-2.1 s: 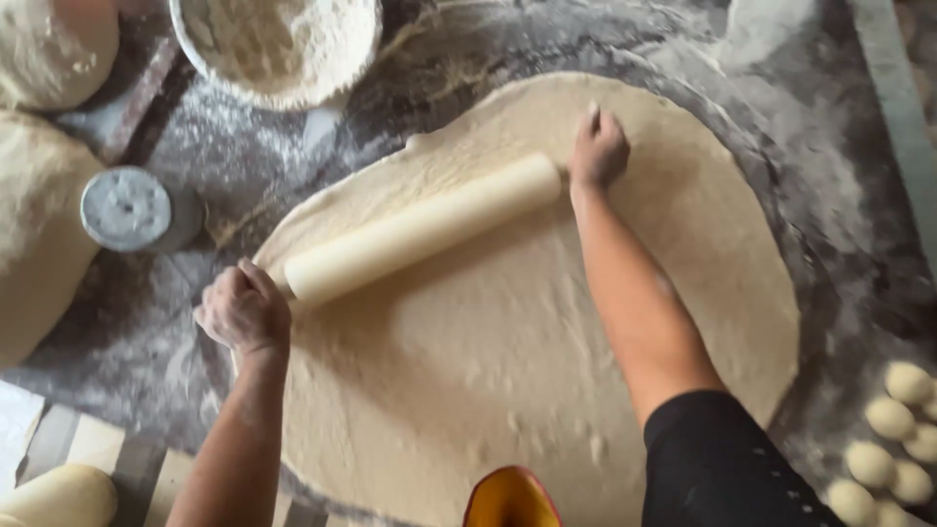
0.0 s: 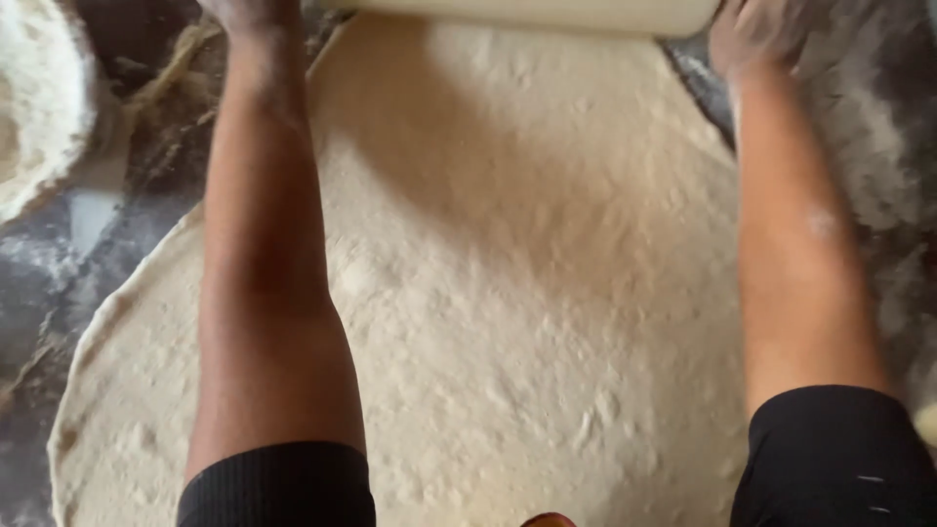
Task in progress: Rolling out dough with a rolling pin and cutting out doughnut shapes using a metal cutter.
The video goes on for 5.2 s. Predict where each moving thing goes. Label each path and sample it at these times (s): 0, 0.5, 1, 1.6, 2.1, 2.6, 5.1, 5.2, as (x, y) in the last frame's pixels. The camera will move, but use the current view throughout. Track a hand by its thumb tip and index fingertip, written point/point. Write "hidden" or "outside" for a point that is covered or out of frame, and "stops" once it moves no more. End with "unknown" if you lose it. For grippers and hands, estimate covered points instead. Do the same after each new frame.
cream rolling pin: (527, 12) (514, 398) outside (414, 488) (259, 315) outside (568, 383) (562, 456)
large sheet of dough: (468, 322) (456, 378) (477, 382) (468, 343) (436, 360) (460, 424) (487, 338) (496, 333)
right hand: (729, 7)/outside (653, 367)/(664, 361) outside (508, 310)/(516, 319) (426, 231)/(433, 229) (514, 512)/(522, 513) (695, 449)/(691, 456) (696, 503)/(692, 511)

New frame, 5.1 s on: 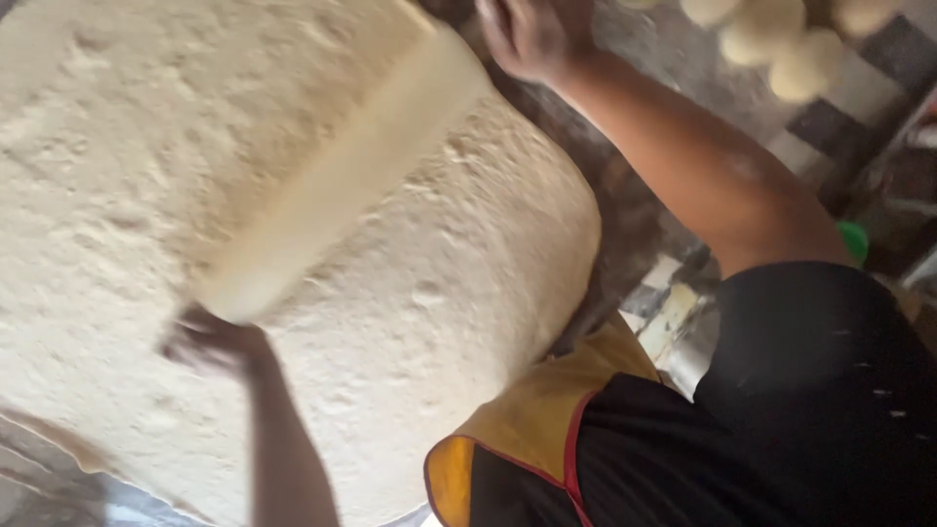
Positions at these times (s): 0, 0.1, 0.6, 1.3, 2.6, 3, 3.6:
cream rolling pin: (343, 171) (426, 225) (567, 365) (554, 188) (409, 432) outside outside
large sheet of dough: (263, 234) (256, 225) (311, 216) (345, 218) (233, 195) (92, 109) outside
left hand: (189, 308)/(201, 314) (271, 328)/(283, 334) (404, 390)/(399, 393) (315, 132)/(329, 162) (245, 501)/(266, 497) outside unknown
right hand: (516, 26)/(527, 34) (578, 79)/(588, 87) (719, 300)/(730, 327) (769, 165)/(764, 168) (520, 304)/(547, 309) outside unknown

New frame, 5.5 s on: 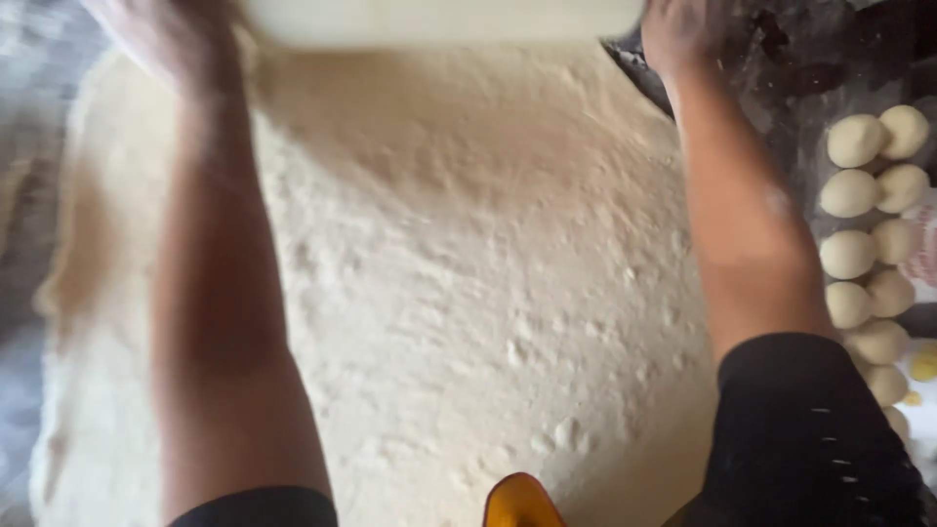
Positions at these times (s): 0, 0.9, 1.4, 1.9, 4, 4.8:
cream rolling pin: hidden (526, 494) (381, 421) (93, 283) (138, 114) (456, 499)
large sheet of dough: hidden (438, 323) (426, 312) (304, 316) (370, 212) (350, 306)

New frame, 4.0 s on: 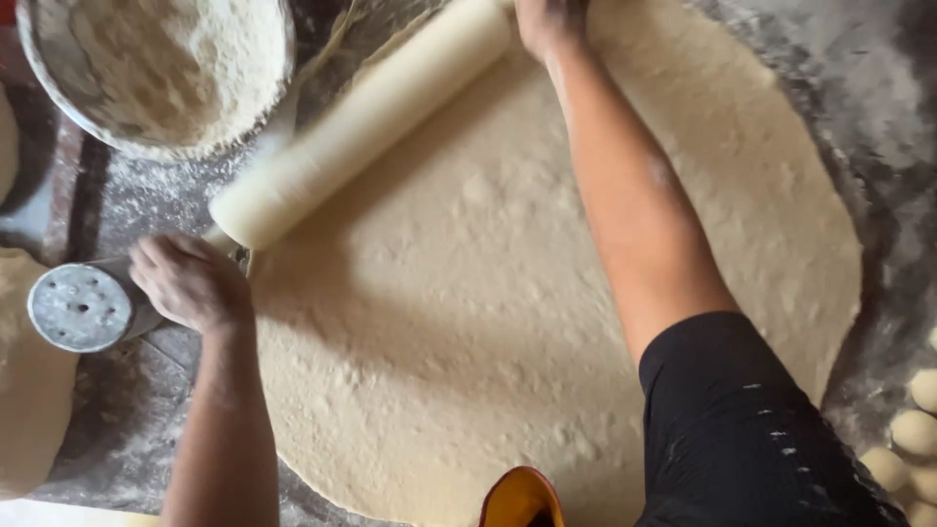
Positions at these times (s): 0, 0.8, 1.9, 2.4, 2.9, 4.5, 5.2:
cream rolling pin: (366, 122) outside (681, 378) (665, 290) (633, 524) outside outside
large sheet of dough: (549, 263) (511, 323) (608, 343) (577, 309) (588, 375) (674, 379) (674, 379)
left hand: (169, 237)/(179, 250) outside (657, 293)/(635, 295) (703, 295)/(682, 278) outside/(569, 515) outside outside
right hand: outside (716, 523)/(720, 525) (871, 503)/(863, 499) unknown

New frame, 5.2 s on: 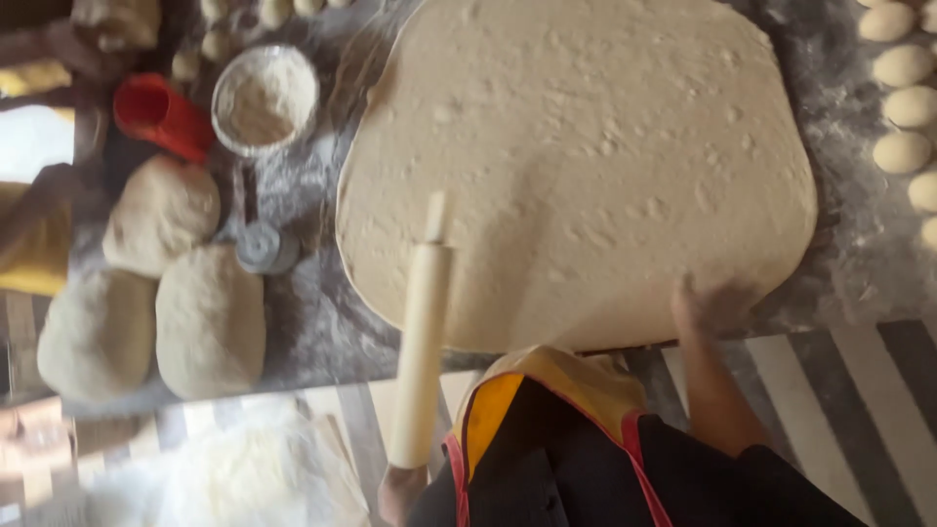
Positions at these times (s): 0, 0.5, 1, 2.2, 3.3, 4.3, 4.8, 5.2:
cream rolling pin: (420, 354) (378, 313) (337, 272) (362, 208) stops
large sheet of dough: (574, 168) (584, 200) (572, 164) (597, 118) (589, 108) (572, 124) (594, 131) (612, 134)
right hand: (681, 265)/(728, 263) (766, 266)/(762, 269) (753, 275)/(743, 281) (752, 253)/(750, 255) (852, 108)/(837, 118) (807, 122)/(847, 94) (842, 58)/(836, 64) (703, 207)/(701, 206)

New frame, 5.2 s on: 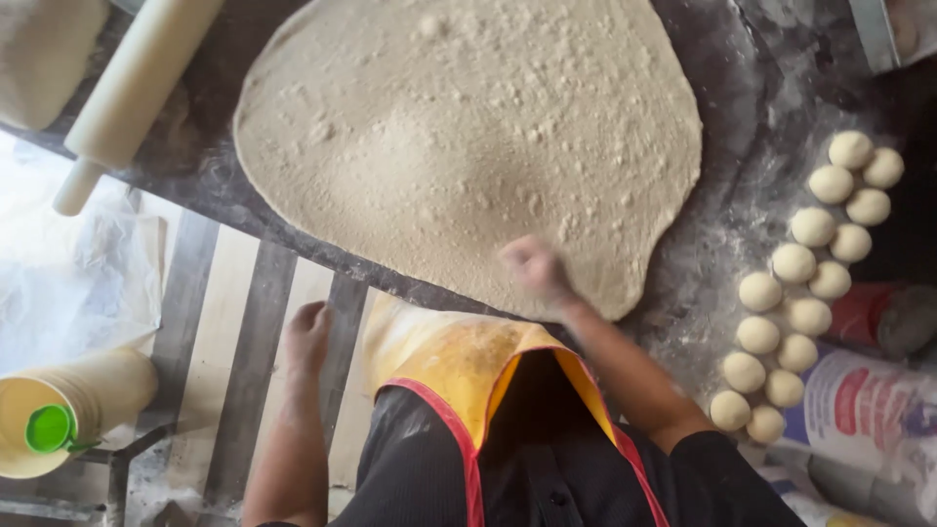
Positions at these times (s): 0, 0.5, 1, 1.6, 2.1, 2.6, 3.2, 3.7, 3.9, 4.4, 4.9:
large sheet of dough: (476, 139) (470, 149) (462, 122) (499, 103) (499, 103) (499, 103) (499, 103) (499, 103) (499, 103) (496, 96) (510, 72)
metal doughnut cutter: outside outside outside outside outside outside outside outside (206, 17) (378, 161) (423, 225)
left hand: (328, 310)/(326, 303) (416, 306)/(429, 297) (393, 225)/(402, 214) (362, 285)/(381, 278) (236, 166)/(239, 154) (133, 49)/outside (146, 16)/outside outside unknown
right hand: (515, 256)/(514, 254) (426, 287)/(427, 277) (472, 273)/(470, 266) (449, 238)/(456, 209) (432, 239)/(451, 195) (352, 227)/(383, 188) (324, 142)/(341, 99) (387, 137)/(413, 103) (473, 159)/(501, 140) (617, 227)/(645, 243) (645, 254)/(638, 251)

